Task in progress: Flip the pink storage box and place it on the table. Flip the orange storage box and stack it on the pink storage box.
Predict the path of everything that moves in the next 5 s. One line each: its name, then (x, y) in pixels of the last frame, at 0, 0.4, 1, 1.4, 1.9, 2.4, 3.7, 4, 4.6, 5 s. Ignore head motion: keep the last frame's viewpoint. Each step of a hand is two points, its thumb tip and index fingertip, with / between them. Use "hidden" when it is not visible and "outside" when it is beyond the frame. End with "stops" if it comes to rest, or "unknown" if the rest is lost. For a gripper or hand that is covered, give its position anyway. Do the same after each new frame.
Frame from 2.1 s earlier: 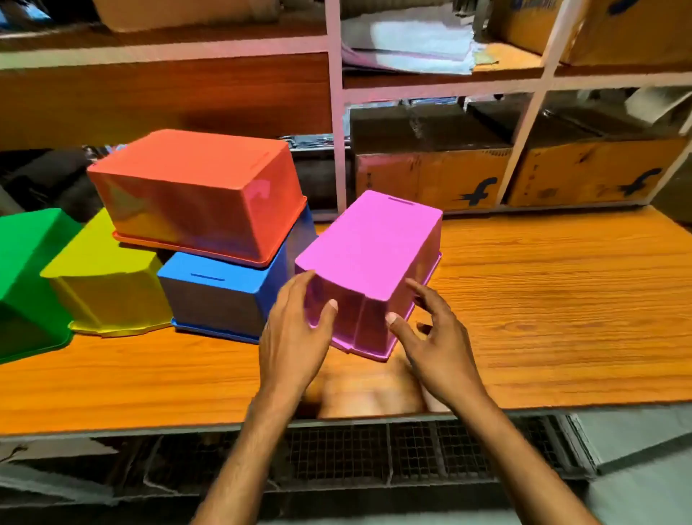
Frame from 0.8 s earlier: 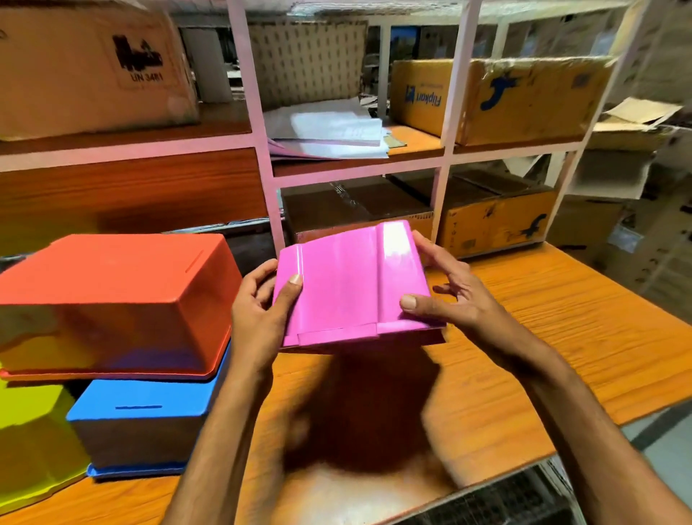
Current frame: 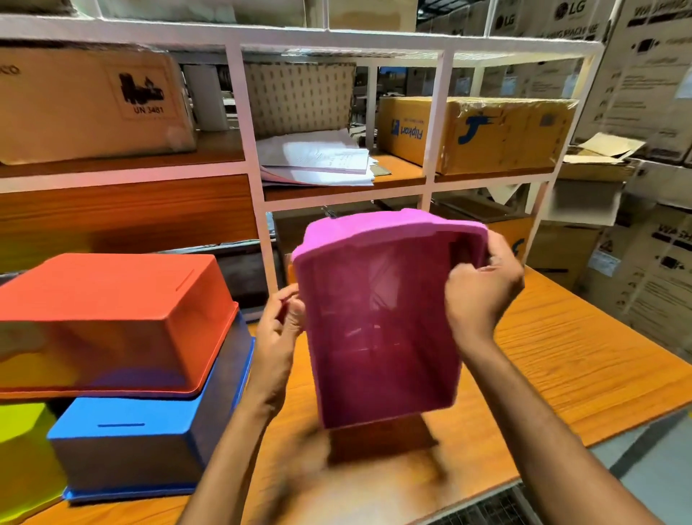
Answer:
pink storage box: (384, 319) (398, 306) (384, 354) (475, 357) (580, 376) (539, 332) (492, 304) (495, 302) (493, 281) (493, 281)
left hand: (302, 301)/(309, 287) (326, 315)/(325, 277) (331, 352)/(329, 336) (423, 345)/(436, 334) (576, 334)/(570, 330) (563, 317)/(548, 299) (524, 275)/(520, 271) (534, 271)/(518, 267) (621, 336)/(598, 320) (645, 419)/(619, 395)
right hand: (471, 266)/(463, 241) (456, 283)/(457, 274) (427, 347)/(437, 296) (588, 346)/(568, 319) outside (655, 310)/(638, 289) (589, 268)/(570, 263) (595, 261)/(584, 253) (661, 305)/(652, 290) (660, 385)/(650, 368)

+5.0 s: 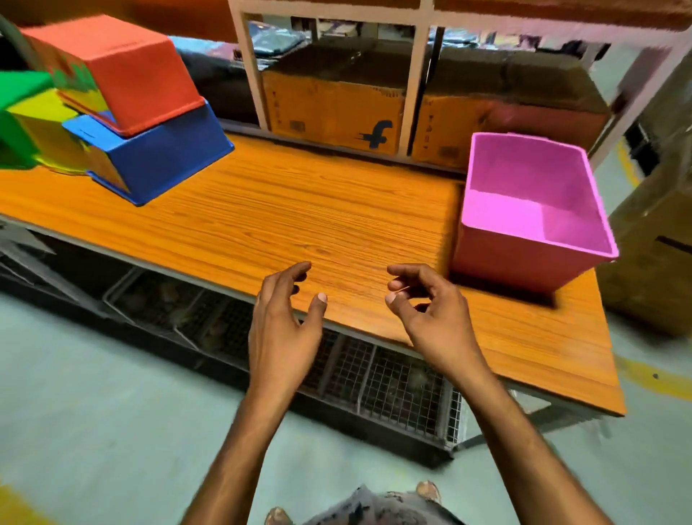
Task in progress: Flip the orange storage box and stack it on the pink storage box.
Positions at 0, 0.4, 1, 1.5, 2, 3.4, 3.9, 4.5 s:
orange storage box: (117, 74) (117, 74) (117, 74) (117, 74) (108, 79) (88, 28) (71, 44) (123, 67)
left hand: (307, 297)/(295, 263) (136, 295)/(126, 269) (45, 159)/(36, 148) (54, 77)/(36, 65) (74, 79)/(41, 57) outside outside (11, 30)/(27, 27)
right hand: (377, 297)/(375, 274) (199, 288)/(197, 264) (117, 147)/(117, 130) (109, 47)/(128, 45) (124, 50)/(147, 39) (122, 4)/outside (24, 36)/outside (52, 26)/outside

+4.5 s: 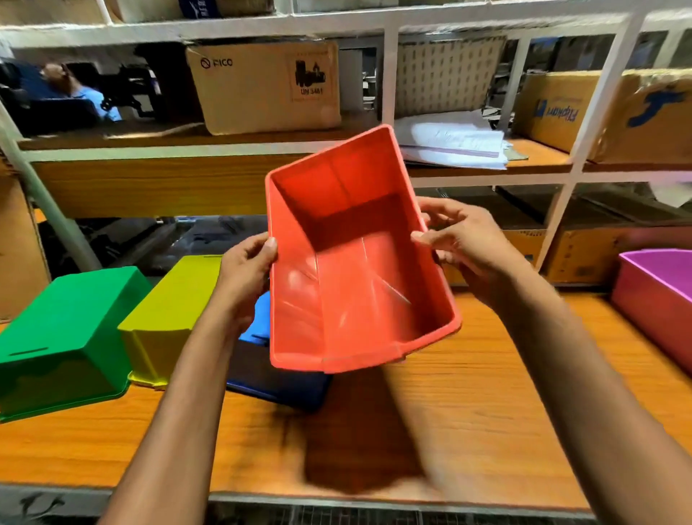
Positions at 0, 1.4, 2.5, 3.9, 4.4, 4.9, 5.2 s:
orange storage box: (355, 254) outside outside (679, 297) (683, 298) (673, 287) (673, 287)
left hand: (275, 243)/(285, 236) outside outside outside outside outside outside
right hand: (416, 242)/(406, 205) outside outside outside outside outside outside

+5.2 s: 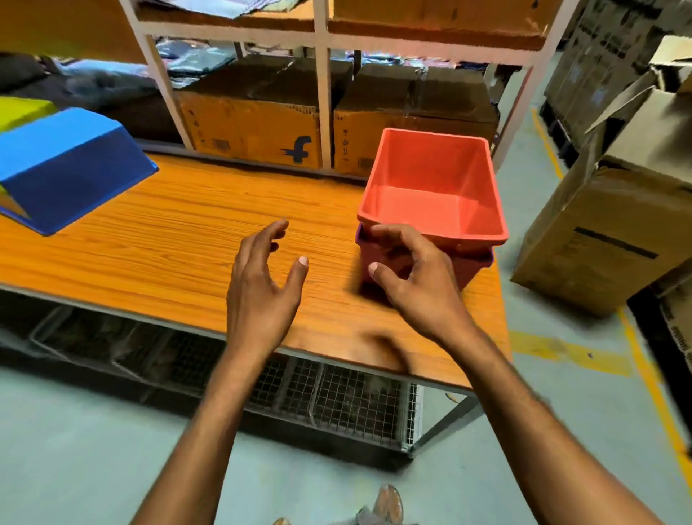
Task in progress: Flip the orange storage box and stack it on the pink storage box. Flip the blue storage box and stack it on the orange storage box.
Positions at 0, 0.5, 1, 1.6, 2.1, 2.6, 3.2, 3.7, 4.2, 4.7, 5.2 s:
blue storage box: (70, 168) (70, 168) (70, 168) (70, 168) (70, 168) (81, 166) (68, 175) (82, 160) (91, 196) (88, 201) (87, 244)
left hand: (302, 259)/(283, 221) (69, 378)/(47, 334) outside outside outside outside outside outside outside outside outside
right hand: (374, 268)/(371, 234) (151, 370)/(136, 318) outside outside outside/(12, 179) outside outside outside outside outside outside

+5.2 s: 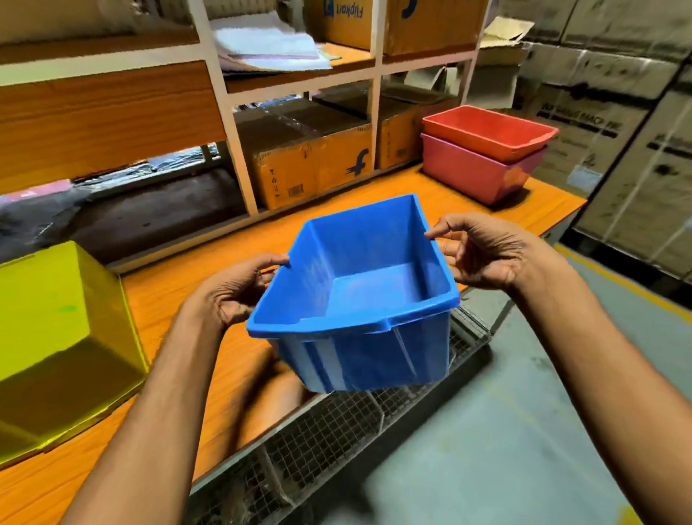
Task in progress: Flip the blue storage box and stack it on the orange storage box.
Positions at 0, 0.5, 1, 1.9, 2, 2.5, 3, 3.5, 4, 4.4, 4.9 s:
blue storage box: (359, 294) (513, 270) (647, 282) (670, 177) (664, 157) (586, 102) (501, 59) (481, 87) (466, 130) (461, 142) (465, 135)
left hand: (290, 265)/(303, 270) (481, 277)/(476, 237) (617, 262)/(618, 235) (658, 128)/(659, 130) (659, 113)/(660, 112) (623, 56)/(606, 52) (534, 46)/(524, 27) (504, 62)/(493, 56) (480, 103)/(472, 105) (475, 124)/(467, 126) (478, 112)/(475, 109)
right hand: (430, 237)/(421, 228) (630, 311)/(633, 264) outside outside outside (688, 64)/(669, 54) (583, 56)/(576, 30) (560, 58)/(544, 45) (532, 97)/(515, 95) (518, 114)/(509, 114) (527, 99)/(515, 98)

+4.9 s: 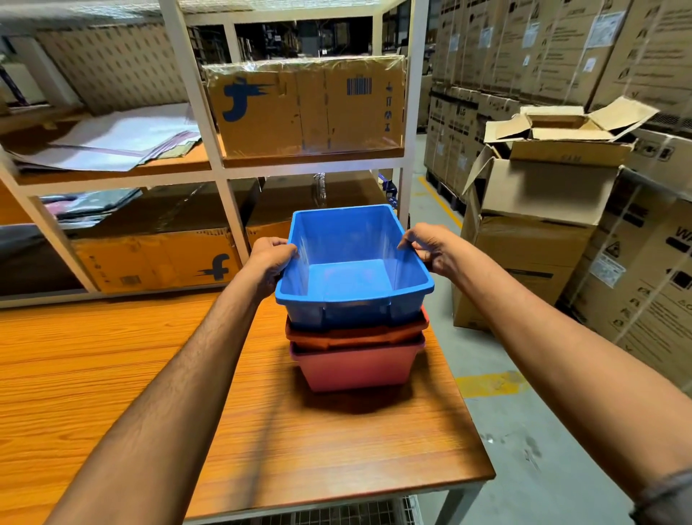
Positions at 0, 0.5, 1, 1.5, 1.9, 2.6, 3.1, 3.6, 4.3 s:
blue storage box: (351, 268) (359, 220) (363, 208) (364, 113) (335, 115) (330, 181) (342, 185) (351, 245) (351, 269)
left hand: (296, 252)/(298, 247) (295, 197)/(303, 170) (306, 164)/(311, 131) (283, 138)/(263, 113) (297, 169)/(264, 162) (253, 201)/(243, 181) (266, 189)/(259, 171) (289, 220)/(291, 216) (295, 255)/(295, 250)
right hand: (403, 249)/(403, 239) (425, 176)/(435, 148) (428, 103)/(427, 95) (467, 150)/(468, 145) (413, 201)/(435, 189) (404, 199)/(392, 146) (412, 196)/(405, 152) (406, 226)/(398, 216) (401, 261)/(399, 253)

